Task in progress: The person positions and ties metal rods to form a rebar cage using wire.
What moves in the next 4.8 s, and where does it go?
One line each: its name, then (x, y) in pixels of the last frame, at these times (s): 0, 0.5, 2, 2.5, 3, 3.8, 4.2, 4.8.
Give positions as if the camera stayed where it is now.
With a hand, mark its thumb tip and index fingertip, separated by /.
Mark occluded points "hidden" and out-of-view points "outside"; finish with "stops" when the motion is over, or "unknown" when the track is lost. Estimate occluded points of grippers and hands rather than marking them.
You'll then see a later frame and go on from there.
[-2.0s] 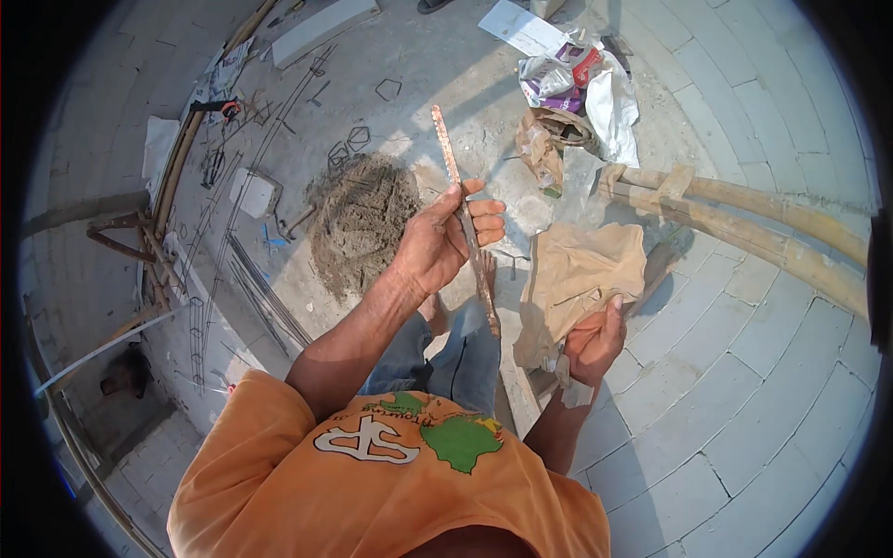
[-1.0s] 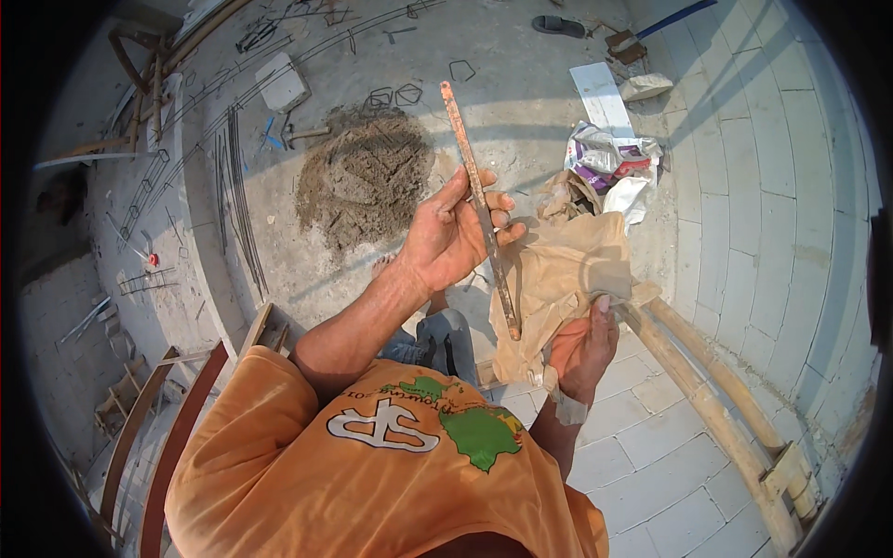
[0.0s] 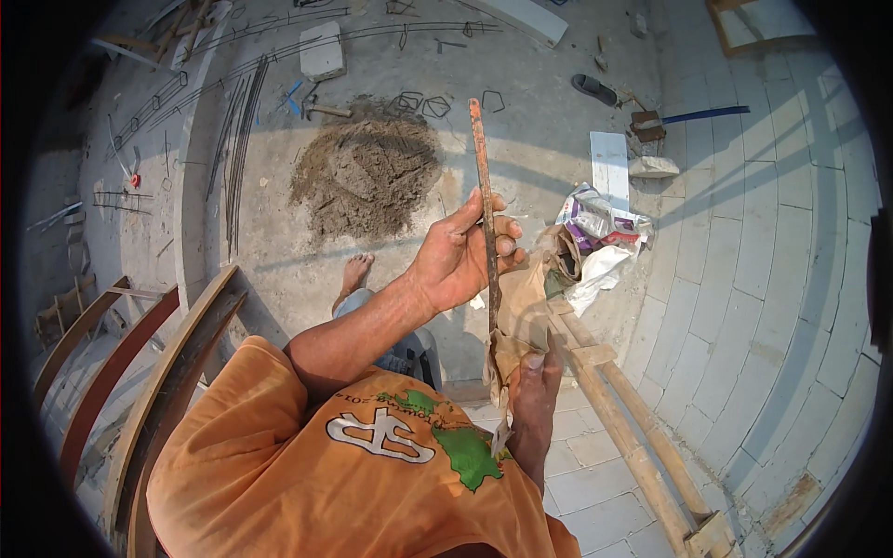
orange hacksaw blade: (488, 220) (466, 184) (474, 199) (471, 203) (315, 163) (190, 158) (189, 161) (175, 153)
crumpled brown paper: (519, 321) (472, 306) (478, 292) (480, 271) (378, 226) (231, 197) (235, 187) (235, 166)
left hand: (470, 188)/(503, 199) (457, 186)/(485, 197) (483, 268)/(479, 267) (486, 247)/(487, 246) (380, 203)/(384, 207) (219, 165)/(225, 164) (224, 154)/(231, 162) (220, 166)/(226, 158)
right hand: (536, 342)/(516, 317) (451, 310)/(491, 282) (494, 277)/(503, 266) (495, 275)/(498, 264) (407, 234)/(406, 196) (261, 189)/(258, 182) (255, 185)/(257, 171) (251, 181)/(265, 178)

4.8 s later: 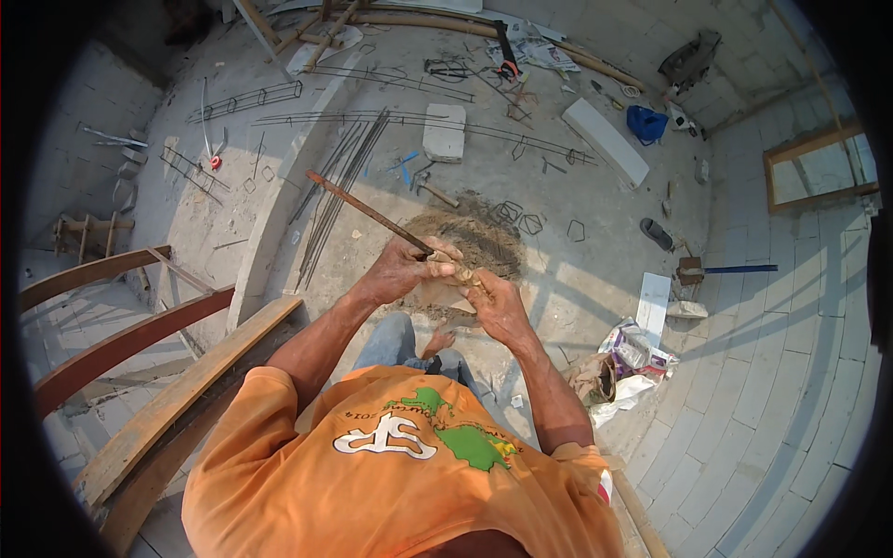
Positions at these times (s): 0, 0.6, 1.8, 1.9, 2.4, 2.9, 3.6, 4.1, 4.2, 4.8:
orange hacksaw blade: (384, 222) (370, 166) (331, 74) (337, 73) (379, 44) (395, 35) (382, 33) (411, 40) (413, 45) (415, 99)
crumpled brown paper: (453, 272) (423, 212) (385, 75) (398, 78) (434, 50) (431, 48) (420, 49) (402, 75) (416, 82) (434, 119)
left hand: (452, 271)/(452, 263) (418, 199)/(422, 206) (369, 68)/(385, 74) (382, 70)/(394, 75) (417, 38)/(425, 44) (422, 47)/(419, 56) (414, 41)/(415, 47) (406, 61)/(410, 67) (418, 65)/(421, 72) (433, 125)/(436, 126)
right hand: (461, 289)/(470, 290) (448, 231)/(447, 215) (409, 66)/(419, 64) (422, 71)/(429, 70) (420, 73)/(421, 83) (443, 44)/(450, 45) (413, 59)/(411, 64) (427, 77)/(430, 81) (440, 79)/(439, 87) (431, 122)/(430, 113)

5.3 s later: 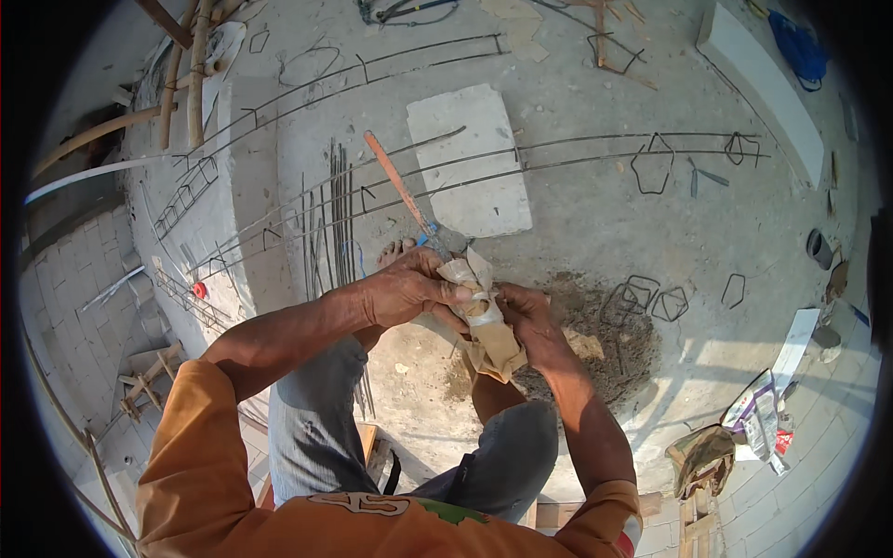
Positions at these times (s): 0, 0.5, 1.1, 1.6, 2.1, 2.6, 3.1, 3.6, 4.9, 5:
orange hacksaw blade: (407, 199) (479, 178) (491, 151) (504, 159) (482, 158) (467, 145) stops
crumpled brown paper: (486, 324) (514, 280) (524, 208) (504, 226) (485, 231) (478, 203) stops
left hand: (464, 285)/(478, 285) (508, 260)/(515, 263) (524, 221)/(533, 223) (444, 189)/(446, 171) (454, 184)/(456, 178) (453, 179)/(453, 173) stops
right hand: (491, 298)/(487, 306) (514, 274)/(511, 273) (517, 232)/(535, 213) (500, 235)/(504, 221) (482, 214)/(480, 216) (472, 210)/(488, 184) stops

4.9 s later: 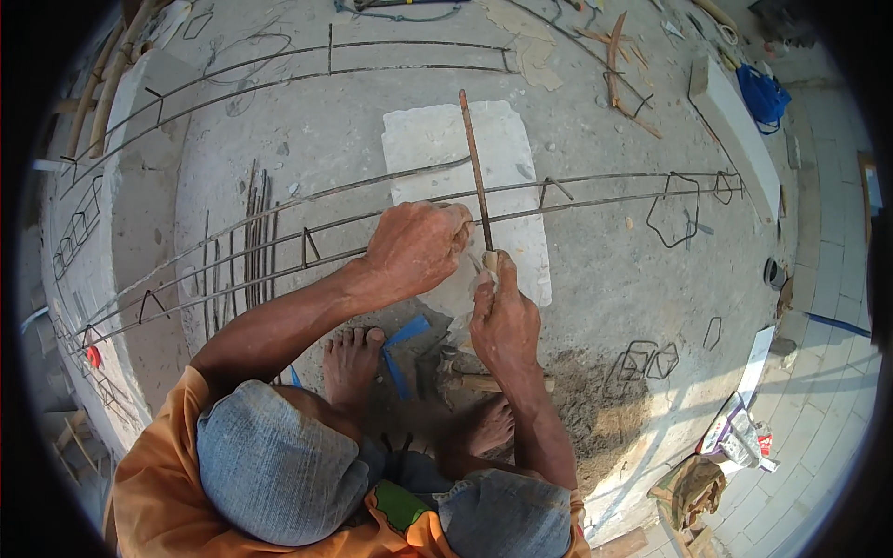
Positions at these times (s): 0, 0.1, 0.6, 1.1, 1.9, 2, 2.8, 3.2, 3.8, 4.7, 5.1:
orange hacksaw blade: (479, 180) (477, 179) (474, 172) (473, 196) (464, 172) (474, 203) (466, 191) (478, 201) (477, 211) (476, 215) (464, 179)
crumpled brown paper: (490, 265) (489, 266) (484, 251) (484, 277) (480, 252) (490, 285) (484, 273) (491, 284) (496, 291) (491, 298) (477, 257)
left hand: (464, 227)/(463, 220) (467, 229)/(465, 226) (466, 223)/(460, 220) (460, 226)/(455, 226) (462, 225)/(454, 226) (466, 225)/(460, 225) (462, 238)/(454, 238) (463, 235)/(455, 234) (465, 239)/(459, 237) (462, 228)/(455, 226) (462, 229)/(457, 229)
right hand: (482, 281)/(498, 251) (482, 282)/(500, 251) (479, 273)/(498, 239) (477, 284)/(491, 260) (475, 277)/(490, 253) (488, 301)/(500, 279) (481, 283)/(493, 262) (487, 306)/(498, 287) (487, 303)/(498, 286) (483, 303)/(495, 285) (479, 287)/(490, 274)

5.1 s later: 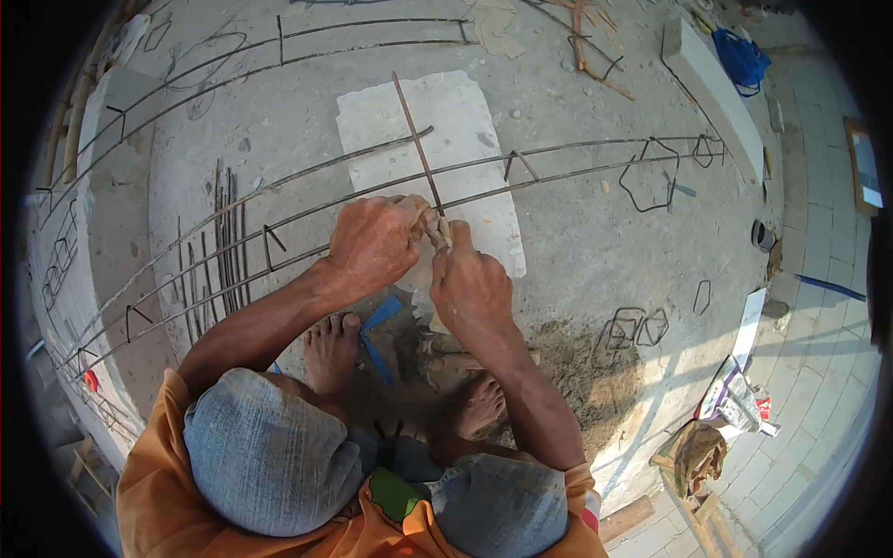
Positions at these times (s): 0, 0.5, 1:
orange hacksaw blade: (423, 153) (438, 199) (420, 144)
crumpled brown paper: (442, 232) (458, 285) (439, 223)
right hand: (447, 262)/(458, 248) (453, 289)/(465, 276) (441, 246)/(453, 229)

